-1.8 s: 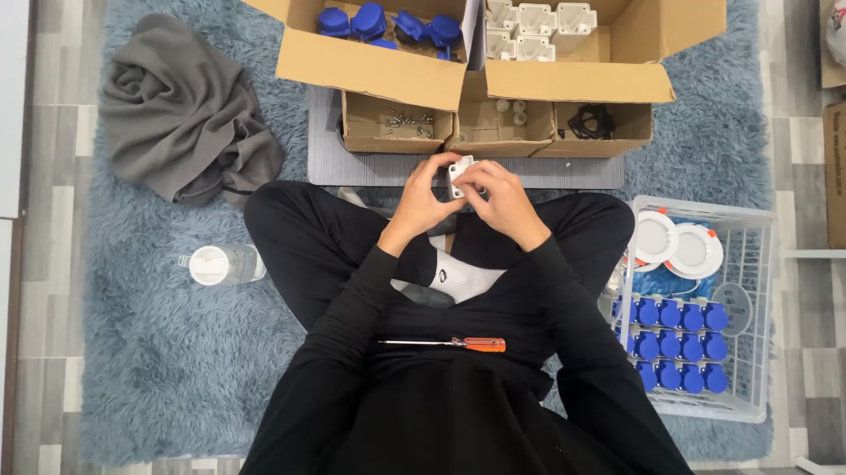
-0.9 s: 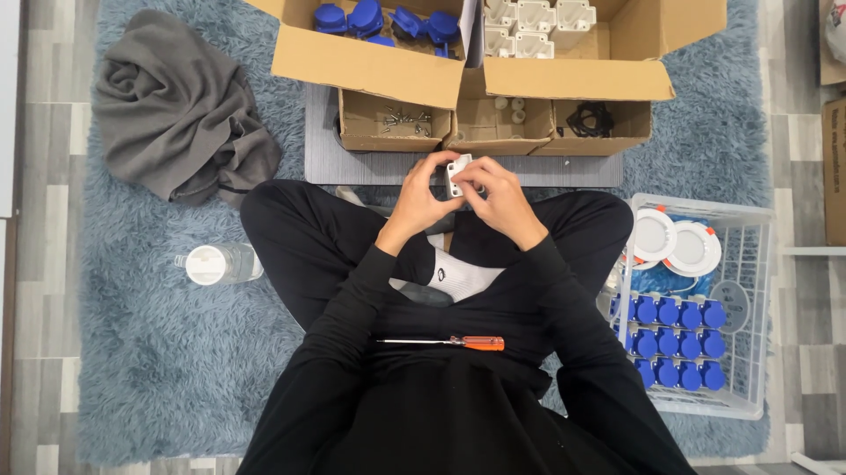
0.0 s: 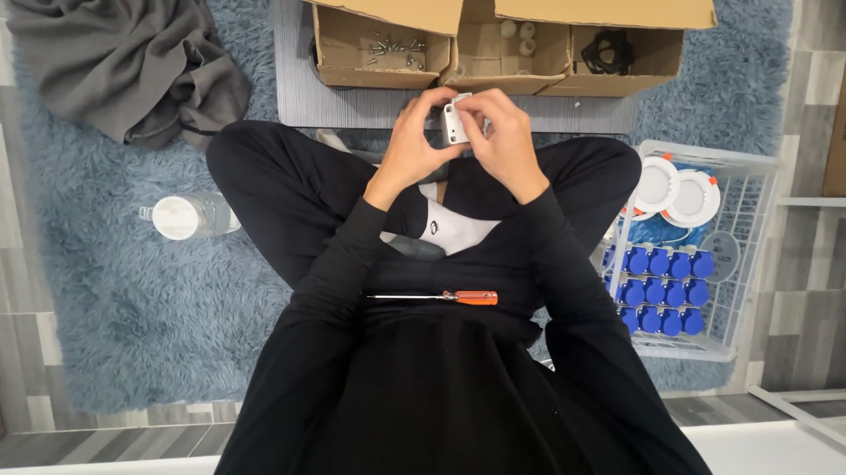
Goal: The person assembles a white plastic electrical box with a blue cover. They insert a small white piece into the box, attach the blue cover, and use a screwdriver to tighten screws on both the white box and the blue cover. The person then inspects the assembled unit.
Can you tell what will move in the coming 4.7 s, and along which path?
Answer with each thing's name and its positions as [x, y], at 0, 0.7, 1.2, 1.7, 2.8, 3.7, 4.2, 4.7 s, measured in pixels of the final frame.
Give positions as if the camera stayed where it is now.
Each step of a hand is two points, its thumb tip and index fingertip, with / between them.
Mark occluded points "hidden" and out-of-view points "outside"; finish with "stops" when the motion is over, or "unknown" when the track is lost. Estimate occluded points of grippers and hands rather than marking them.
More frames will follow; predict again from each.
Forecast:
right hand: [464, 111]/[458, 106] [456, 114]/[451, 113] [456, 115]/[451, 115] [458, 118]/[453, 118] [486, 116]/[479, 112] stops

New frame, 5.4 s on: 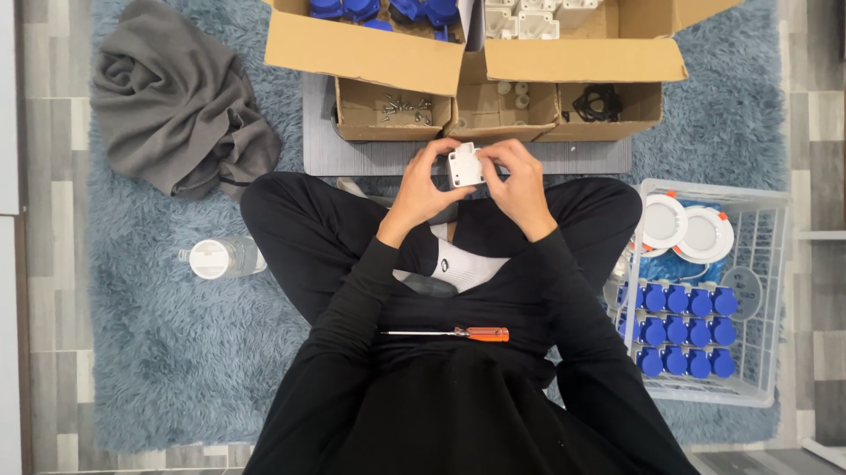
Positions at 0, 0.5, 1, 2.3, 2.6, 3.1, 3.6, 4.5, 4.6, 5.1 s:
white plastic electrical box: [465, 166] [466, 166] [465, 166] [464, 165] [463, 165] [466, 165] [468, 166] [445, 210] [448, 211] [447, 221]
left hand: [474, 193]/[458, 143] [473, 193]/[457, 143] [473, 193]/[457, 144] [473, 193]/[458, 141] [472, 192]/[458, 141] [474, 192]/[458, 141] [474, 190]/[460, 142] [441, 219]/[442, 190] [447, 224]/[447, 193] [430, 209]/[442, 195]
right hand: [485, 159]/[479, 154] [484, 158]/[478, 154] [482, 158]/[477, 154] [483, 156]/[477, 153] [484, 158]/[477, 154] [484, 157]/[479, 153] [491, 151]/[486, 146] [470, 189]/[463, 177] [470, 203]/[458, 183] [451, 234]/[452, 201]

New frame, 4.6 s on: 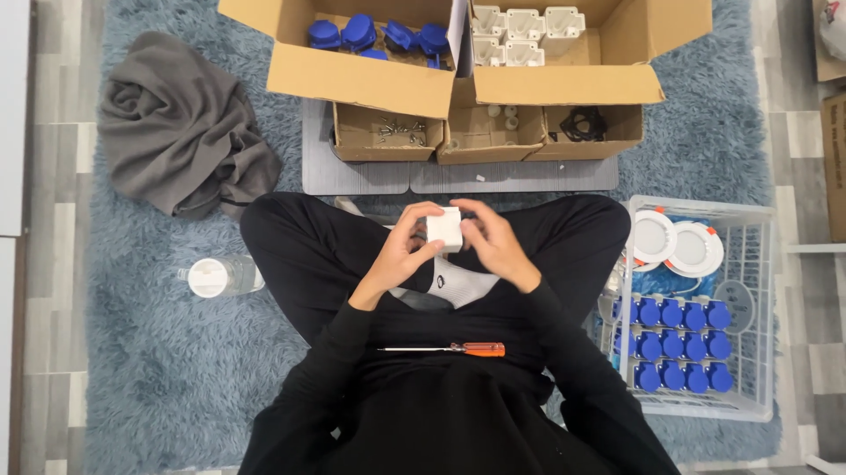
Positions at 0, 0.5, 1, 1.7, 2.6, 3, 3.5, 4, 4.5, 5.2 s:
white plastic electrical box: [444, 230] [444, 239] [447, 237] [442, 243] [447, 245] [446, 244] [450, 240] [453, 239] [451, 247] [452, 246]
left hand: [444, 242]/[444, 212] [427, 228]/[439, 215] [452, 265]/[442, 214] [441, 244]/[445, 222] [434, 238]/[444, 220] [447, 257]/[445, 225] stops
right hand: [466, 222]/[454, 204] [447, 251]/[449, 219] [462, 238]/[455, 211] [449, 263]/[445, 227] [450, 263]/[450, 223] [458, 254]/[454, 220] [459, 258]/[462, 214] [460, 257]/[463, 217] [461, 257]/[461, 222] [456, 263]/[462, 220]

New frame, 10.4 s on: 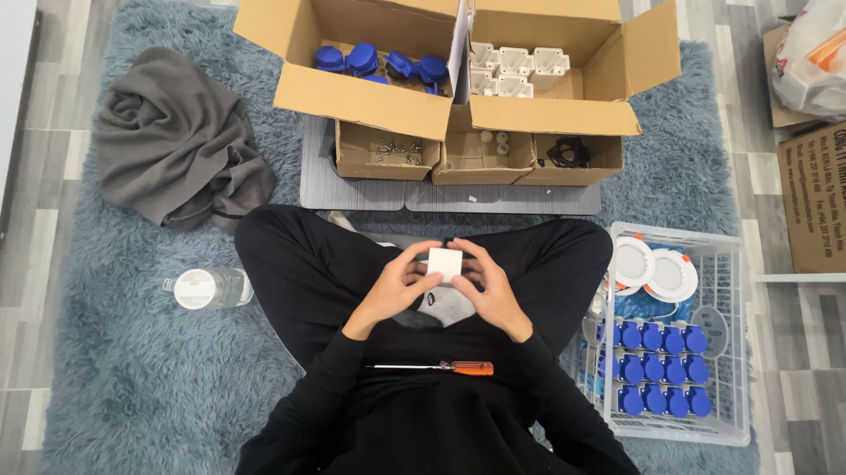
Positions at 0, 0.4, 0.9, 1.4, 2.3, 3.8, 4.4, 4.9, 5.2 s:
white plastic electrical box: [444, 265] [444, 268] [445, 262] [446, 264] [447, 266] [574, 70] [552, 99] hidden hidden
left hand: [441, 279]/[440, 246] [435, 269]/[440, 246] [440, 279]/[438, 241] [438, 270]/[442, 243] [444, 285]/[441, 244] [430, 268]/[429, 249] [435, 271]/[435, 255] [442, 287]/[443, 278] [463, 460]/[473, 454]
right hand: [453, 277]/[454, 240] [449, 278]/[449, 249] [455, 276]/[458, 238] [453, 277]/[455, 240] [460, 272]/[459, 238] [571, 86]/[582, 49] [547, 112]/[563, 89] [728, 230]/[733, 236] [731, 379]/[736, 378]

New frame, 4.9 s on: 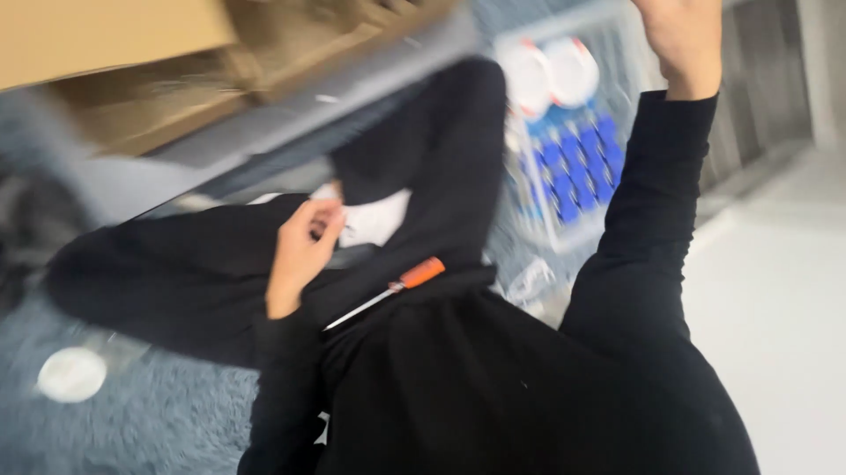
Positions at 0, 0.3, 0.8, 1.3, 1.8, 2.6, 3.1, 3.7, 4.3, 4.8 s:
white box with blue cover: [578, 219] [578, 219] [578, 219] [573, 230] [606, 206] [258, 196] [226, 76] [216, 89] [237, 108] [240, 106]
left hand: [342, 218]/[338, 206] [432, 386]/[439, 374] [455, 394]/[454, 396] [390, 285]/[393, 280] [341, 264]/[343, 261] [315, 203]/[284, 160] [272, 120]/[233, 85] [267, 114]/[238, 76] [276, 107]/[257, 103] [257, 111]/[254, 86]
right hand: outside/[621, 3] [645, 157]/[649, 153] [575, 201]/[597, 200] [565, 223]/[581, 209] [606, 184]/[631, 153] [329, 199]/[301, 145] [323, 108]/[312, 68] [323, 101]/[312, 64] [277, 131]/[263, 85] [277, 130]/[261, 84]

